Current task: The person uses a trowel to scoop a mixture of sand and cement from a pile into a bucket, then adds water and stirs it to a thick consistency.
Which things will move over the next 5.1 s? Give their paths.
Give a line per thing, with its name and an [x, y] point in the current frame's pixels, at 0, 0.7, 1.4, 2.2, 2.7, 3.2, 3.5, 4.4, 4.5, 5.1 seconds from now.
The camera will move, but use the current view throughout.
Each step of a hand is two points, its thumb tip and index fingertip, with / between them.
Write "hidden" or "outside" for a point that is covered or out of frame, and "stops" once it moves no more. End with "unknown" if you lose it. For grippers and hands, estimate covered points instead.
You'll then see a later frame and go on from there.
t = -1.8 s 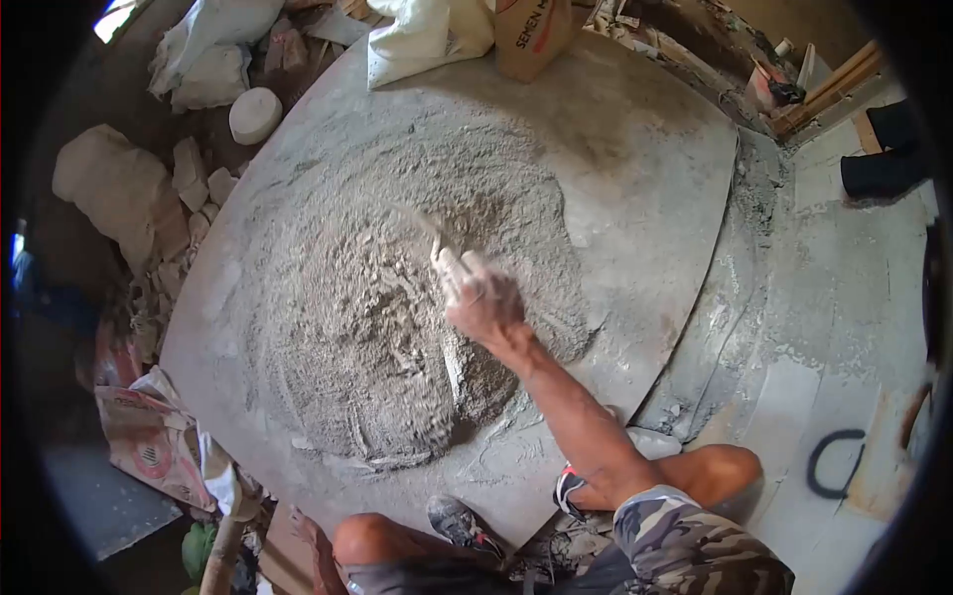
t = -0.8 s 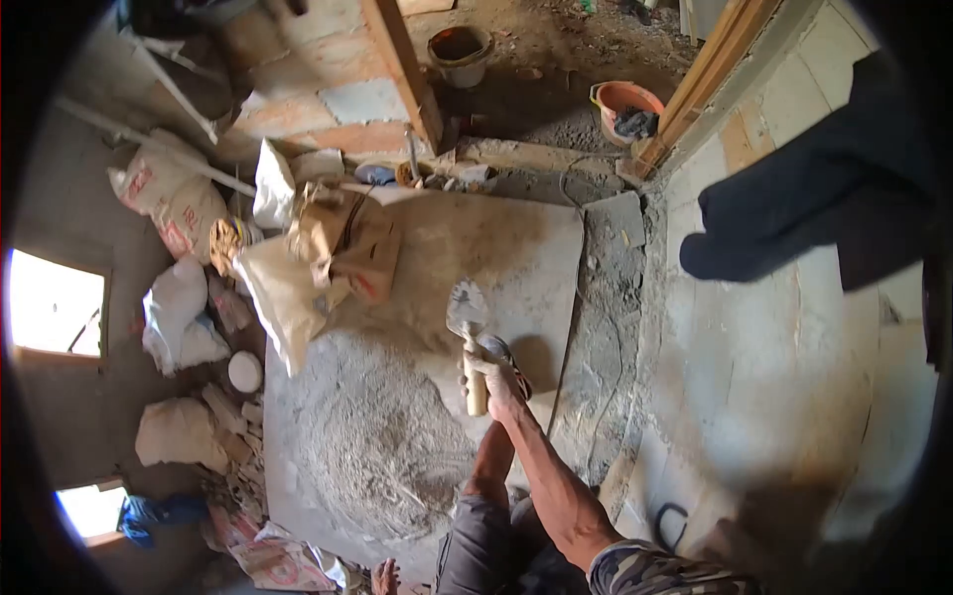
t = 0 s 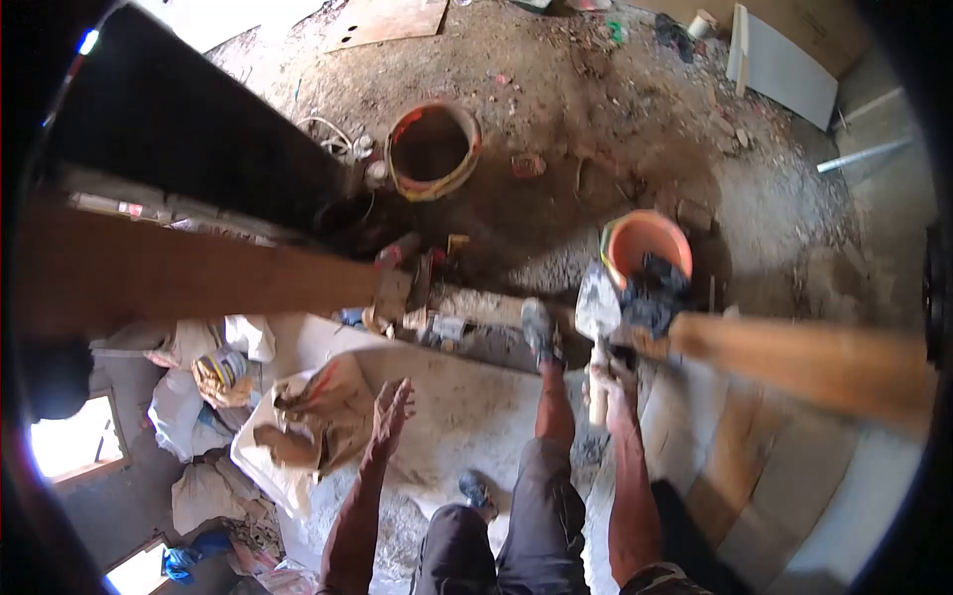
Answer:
metal trowel with wooden handle: [599, 333] [593, 251] [584, 205] [415, 450] [358, 551] outside outside hidden hidden outside
pale cement-coated orange bucket with yellow handle: [433, 158] [434, 159] [469, 235] [422, 523] [441, 578] [442, 568] [451, 576] [517, 568] [516, 568] [551, 539]
bright orange bucket with yellow handle: [433, 146] [436, 146] [460, 217] [406, 521] [425, 584] [429, 574] [439, 585] outside outside outside
left hand: [404, 384]/[408, 386] [421, 194]/[422, 194] [448, 273]/[442, 272] [443, 556]/[442, 556] outside outside outside [531, 579]/[538, 582] [533, 576]/[541, 579] [560, 546]/[566, 548]
right hand: [591, 372]/[590, 361] [599, 267]/[597, 267] [596, 227]/[592, 232] [432, 469]/[434, 463] [377, 566]/[370, 550] outside outside outside outside outside

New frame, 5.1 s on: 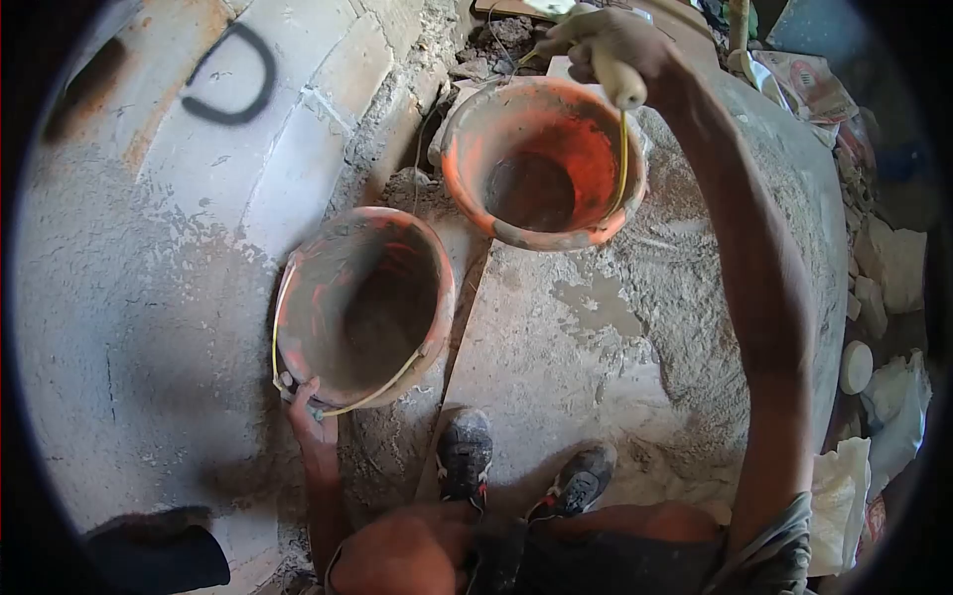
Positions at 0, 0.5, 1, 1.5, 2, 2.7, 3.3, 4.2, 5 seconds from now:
metal trowel with wooden handle: [599, 52] [653, 91] [656, 127] [694, 145] [720, 169] [721, 171] [709, 158] [711, 136] [527, 314]
pale cement-coated orange bucket with yellow handle: [365, 308] [369, 311] [336, 275] [334, 193] [395, 144] [433, 123] [426, 79] [315, 219] [440, 363]
bright orange bucket with yellow handle: [542, 164] [547, 157] [551, 166] [581, 163] [611, 160] [611, 163] [588, 169] [570, 186] [570, 186]
left hand: [311, 380]/[300, 361] [331, 390]/[331, 367] [293, 377]/[271, 338] [284, 284]/[255, 242] [351, 192]/[340, 173] [394, 161]/[389, 109] [365, 130]/[351, 103] [207, 315]/[182, 284] [393, 400]/[383, 349]
right hand: [563, 32]/[565, 37] [640, 112]/[644, 104] [643, 160]/[644, 136] [674, 176]/[681, 156] [698, 180]/[711, 165] [698, 186]/[713, 169] [680, 190]/[693, 177] [687, 192]/[707, 167] [566, 366]/[555, 333]

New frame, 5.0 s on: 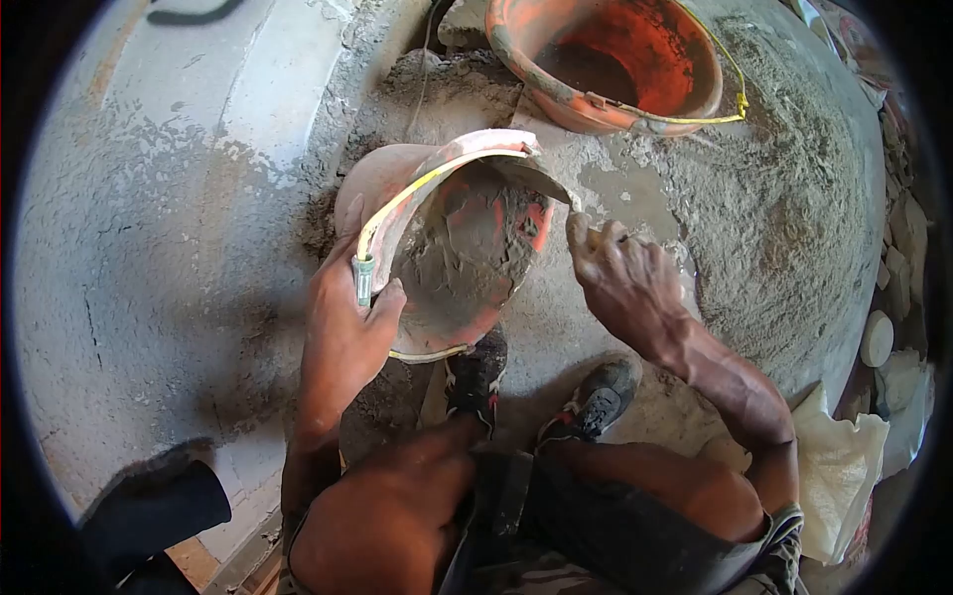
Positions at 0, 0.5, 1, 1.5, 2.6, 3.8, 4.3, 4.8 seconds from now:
metal trowel with wooden handle: [554, 190] [517, 274] [487, 196] [459, 276] [433, 140] [413, 216] [421, 247] [453, 243]
pale cement-coated orange bucket with yellow handle: [444, 245] [450, 234] [455, 232] [459, 232] [322, 281] [351, 250] [360, 244] [358, 255]
left hand: [384, 295]/[372, 230] [401, 281]/[393, 245] [408, 278]/[398, 249] [412, 274]/[404, 251] [269, 337]/[262, 318] [312, 210]/[305, 207] stops
right hand: [600, 258]/[588, 216] [549, 312]/[541, 284] [512, 248]/[504, 231] [484, 275]/[479, 286] [459, 185]/[445, 162] [453, 228]/[452, 211] [457, 254]/[448, 240] [495, 257]/[500, 255]

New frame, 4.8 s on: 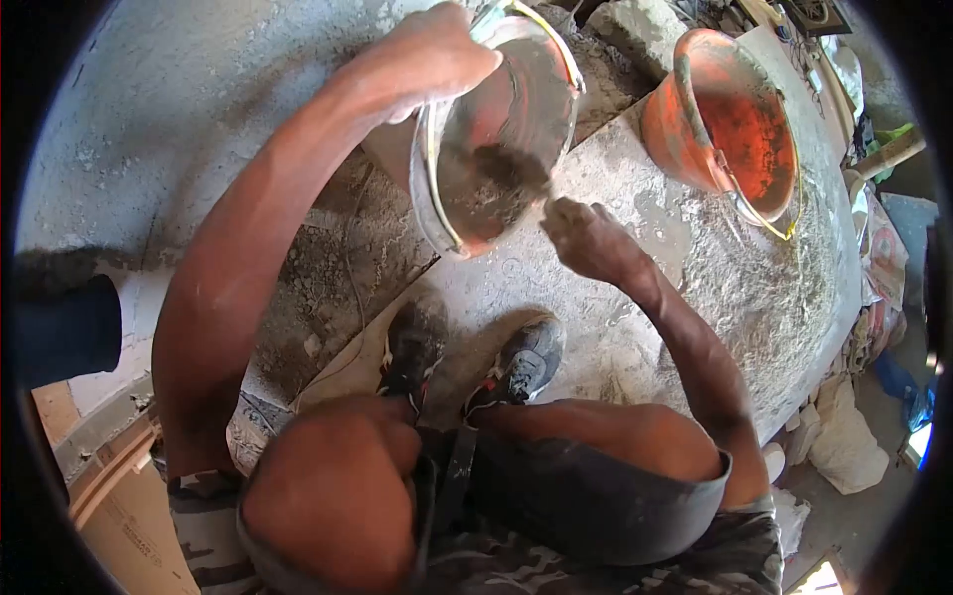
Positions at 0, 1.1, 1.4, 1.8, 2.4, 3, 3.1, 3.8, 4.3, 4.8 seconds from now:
metal trowel with wooden handle: [529, 181] [551, 162] [603, 118] [518, 186] [681, 44] [608, 95] [617, 95] [486, 82] [495, 81] [436, 151]
pale cement-coated orange bucket with yellow handle: [479, 131] [537, 139] [532, 137] [530, 135] [391, 126] [389, 127] [391, 124] [453, 139] [440, 143] [452, 146]
left hand: [487, 65]/[459, 58] [473, 171]/[474, 145] [464, 178]/[462, 156] [467, 181]/[463, 163] [277, 168]/[283, 148] [286, 168]/[287, 140] [291, 152]/[295, 126] [402, 75]/[412, 63] [373, 75]/[374, 68] [389, 69]/[382, 72]
right hand: [561, 216]/[562, 218] [564, 207]/[559, 190] [589, 156]/[599, 153] [537, 191]/[523, 202] [653, 99]/[651, 102] [611, 125]/[606, 147] [616, 128]/[608, 150] [503, 130]/[507, 140] [487, 129]/[500, 133] [456, 194]/[456, 174]

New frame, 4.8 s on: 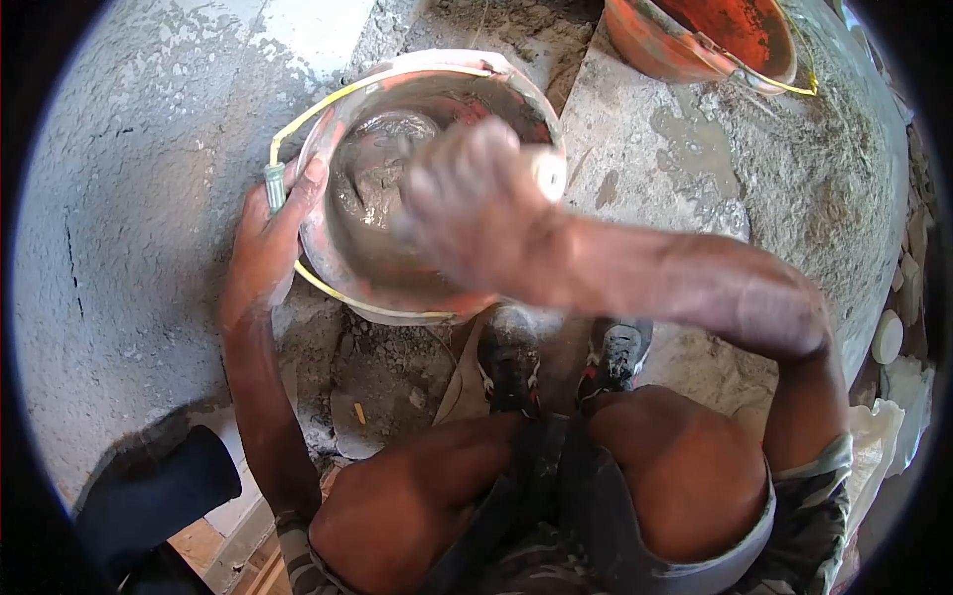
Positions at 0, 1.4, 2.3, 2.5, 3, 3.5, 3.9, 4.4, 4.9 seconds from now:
metal trowel with wooden handle: [410, 201] [454, 213] [474, 217] [464, 199] [456, 222] [559, 43] [522, 96] [577, 35] [535, 55]
pale cement-coated orange bucket with yellow handle: [424, 186] [421, 182] [457, 178] [463, 176] [424, 169] [436, 164] [458, 147] [459, 155] [444, 157]
left hand: [315, 160]/[322, 157] [334, 133]/[344, 125] [400, 119]/[405, 149] [401, 128]/[406, 147] [337, 148]/[354, 157] [356, 168]/[359, 174] [391, 131]/[386, 114] [381, 148]/[370, 118] [353, 163]/[341, 129]
right hand: [451, 231]/[441, 212] [497, 210]/[462, 179] [516, 241]/[516, 233] [518, 230]/[509, 221] [504, 238]/[490, 231] [557, 98]/[562, 90] [522, 164]/[522, 148] [587, 108]/[583, 90] [556, 115]/[543, 102]

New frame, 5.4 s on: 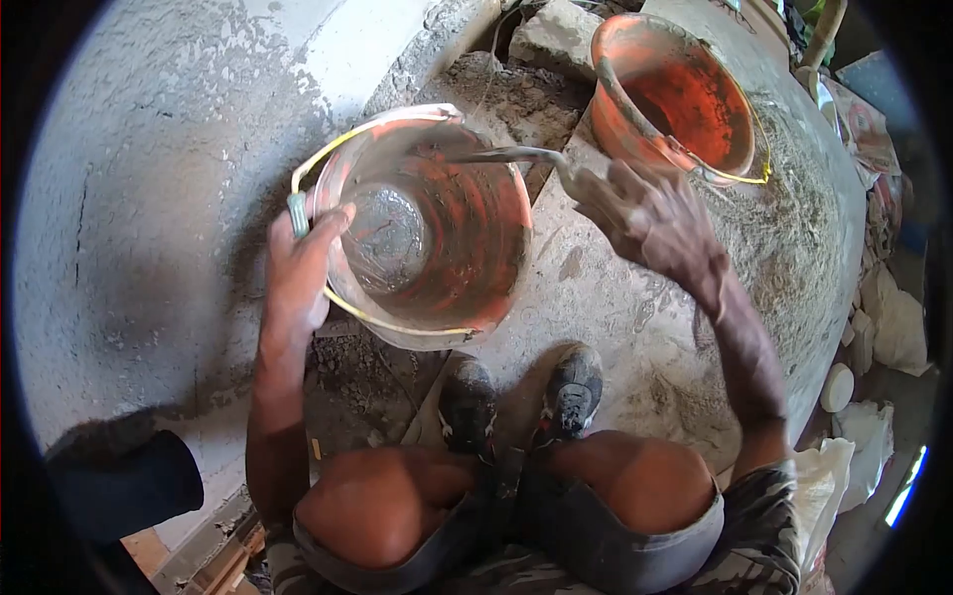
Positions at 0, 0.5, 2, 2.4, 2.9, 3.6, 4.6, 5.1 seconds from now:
metal trowel with wooden handle: [543, 158] [550, 238] [554, 141] [501, 209] [516, 152] [710, 126] [776, 98] [697, 41]
pale cement-coated orange bucket with yellow handle: [421, 226] [414, 231] [450, 232] [437, 222] [439, 239] [395, 255] [411, 241] [515, 219]
bright orange bucket with yellow handle: [672, 101] [672, 101] [672, 101] [672, 101] [672, 101] [672, 101] [652, 51] [588, 5]
left hand: [341, 209]/[343, 184] [348, 194]/[354, 162] [376, 227]/[364, 183] [356, 220]/[343, 185] [363, 246]/[345, 205] [273, 316]/[277, 288] [338, 330]/[327, 315] [406, 284]/[388, 242]
right hand: [594, 201]/[577, 173] [576, 260]/[583, 251] [570, 161]/[551, 168] [526, 220]/[497, 246] [532, 213]/[531, 186] [675, 214]/[692, 183] [733, 84]/[740, 91] [666, 38]/[663, 41]

